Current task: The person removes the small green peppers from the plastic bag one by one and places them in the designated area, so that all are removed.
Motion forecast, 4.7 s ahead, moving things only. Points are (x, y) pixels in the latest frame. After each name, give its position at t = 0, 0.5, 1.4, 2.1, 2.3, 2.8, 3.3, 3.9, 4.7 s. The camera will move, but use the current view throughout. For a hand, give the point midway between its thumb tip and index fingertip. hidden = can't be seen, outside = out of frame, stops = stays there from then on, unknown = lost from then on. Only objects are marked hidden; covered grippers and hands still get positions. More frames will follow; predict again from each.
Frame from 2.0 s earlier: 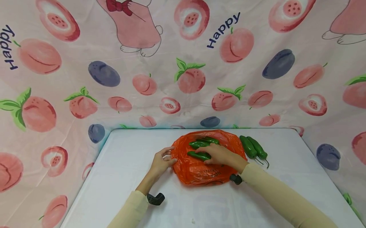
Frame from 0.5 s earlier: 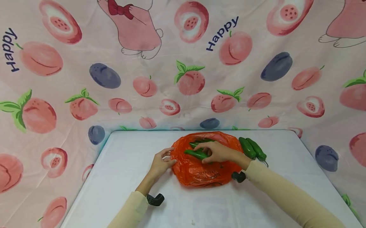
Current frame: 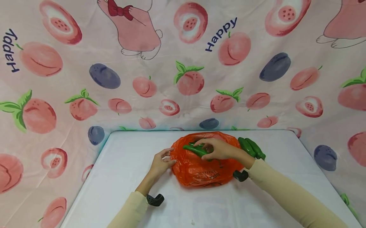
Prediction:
small green pepper: (196, 149) (197, 146) (207, 140) (229, 133) (235, 132) (249, 132) (258, 135) (264, 140) (266, 145)
right hand: (198, 152) (200, 148) (210, 142) (230, 136) (236, 135) (250, 135) (259, 136) (264, 139) (264, 145)

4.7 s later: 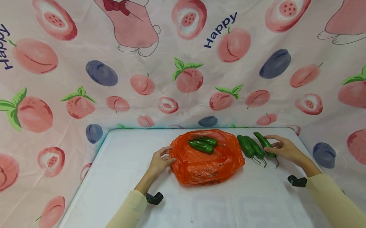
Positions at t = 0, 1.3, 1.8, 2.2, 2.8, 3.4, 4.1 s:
right hand: (264, 142) (263, 145) (263, 146) (264, 146) (268, 146) (265, 140) (253, 134)

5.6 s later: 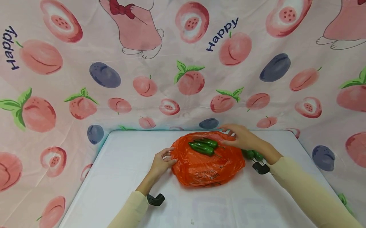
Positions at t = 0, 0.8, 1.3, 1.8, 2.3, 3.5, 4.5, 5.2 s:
right hand: (220, 137) (204, 144) (203, 147) (201, 150) (199, 152) (198, 153) (201, 153) (208, 152)

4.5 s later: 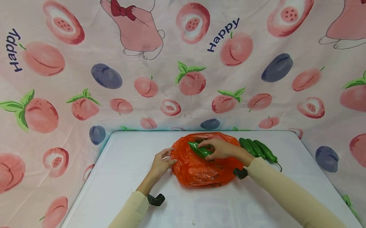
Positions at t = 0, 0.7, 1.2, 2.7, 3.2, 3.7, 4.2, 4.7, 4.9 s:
small green pepper: (200, 150) (206, 149) (219, 151) (262, 169) (261, 170) (257, 172) (256, 175) stops
right hand: (202, 154) (209, 153) (222, 155) (263, 170) (263, 173) (257, 174) (256, 177) stops

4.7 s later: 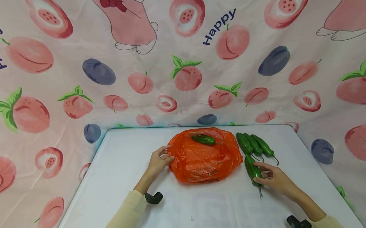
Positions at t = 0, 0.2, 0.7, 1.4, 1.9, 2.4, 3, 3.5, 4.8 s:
right hand: (254, 172) (254, 172) (255, 171) (258, 166) (259, 154) (251, 145) (242, 142) (233, 140) (206, 141)

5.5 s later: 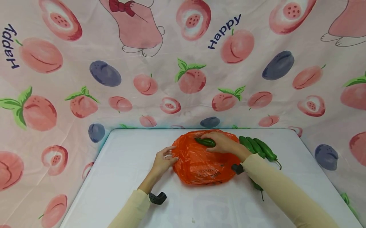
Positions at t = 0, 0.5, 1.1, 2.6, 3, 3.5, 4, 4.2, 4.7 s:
small green pepper: (206, 142) (204, 142) (200, 148) (202, 149) (203, 148) (206, 148) (211, 148) (214, 148) (226, 148)
right hand: (204, 144) (203, 144) (201, 149) (202, 151) (203, 151) (206, 151) (212, 151) (215, 151) (228, 151)

